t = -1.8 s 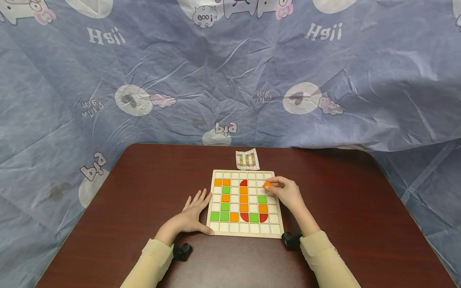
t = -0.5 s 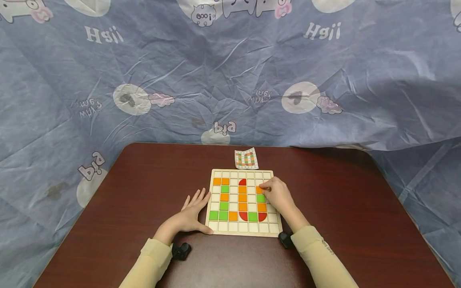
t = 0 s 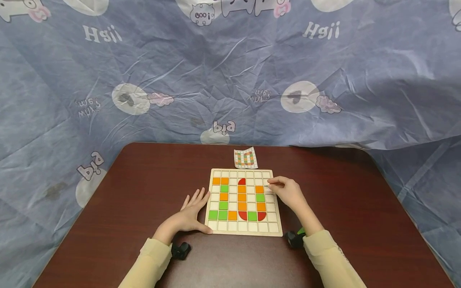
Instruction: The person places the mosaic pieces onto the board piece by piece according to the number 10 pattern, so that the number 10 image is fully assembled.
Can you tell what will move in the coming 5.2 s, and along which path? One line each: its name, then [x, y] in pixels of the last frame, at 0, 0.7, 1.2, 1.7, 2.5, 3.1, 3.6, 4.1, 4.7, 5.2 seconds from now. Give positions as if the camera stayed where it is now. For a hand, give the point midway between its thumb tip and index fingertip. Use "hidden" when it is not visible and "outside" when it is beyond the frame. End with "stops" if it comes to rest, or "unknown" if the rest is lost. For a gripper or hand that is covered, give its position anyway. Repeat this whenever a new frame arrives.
red quarter-circle mosaic tile: [310, 229] [310, 229] [311, 229] [311, 229] [313, 231] [310, 218] [292, 195] [272, 181] [263, 180] [259, 181]
right hand: [275, 184] [300, 205] [309, 223] [311, 230] [314, 235] [310, 221] [297, 195] [279, 181] [270, 178] [265, 179]

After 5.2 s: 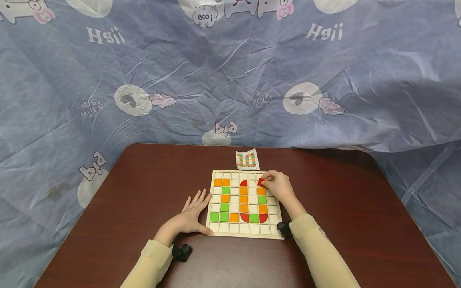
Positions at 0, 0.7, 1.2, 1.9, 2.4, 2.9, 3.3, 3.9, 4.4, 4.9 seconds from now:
green square mosaic tile: [305, 236] [305, 236] [305, 236] [305, 236] [305, 236] [306, 237] [305, 235] [299, 225] [285, 209] [272, 192]
right hand: [267, 180] [268, 184] [268, 184] [292, 195] [301, 219] [304, 234] [305, 238] [300, 228] [290, 208] [278, 190]

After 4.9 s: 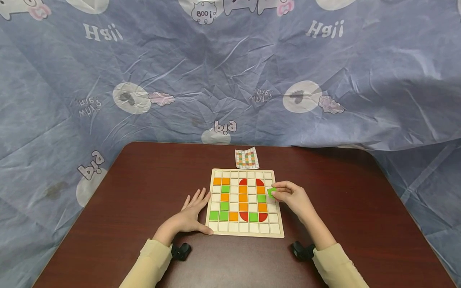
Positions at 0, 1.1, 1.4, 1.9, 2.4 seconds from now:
green square mosaic tile: [272, 191] [252, 181] stops
right hand: [277, 189] [258, 180] [258, 180] [260, 179] [278, 178]

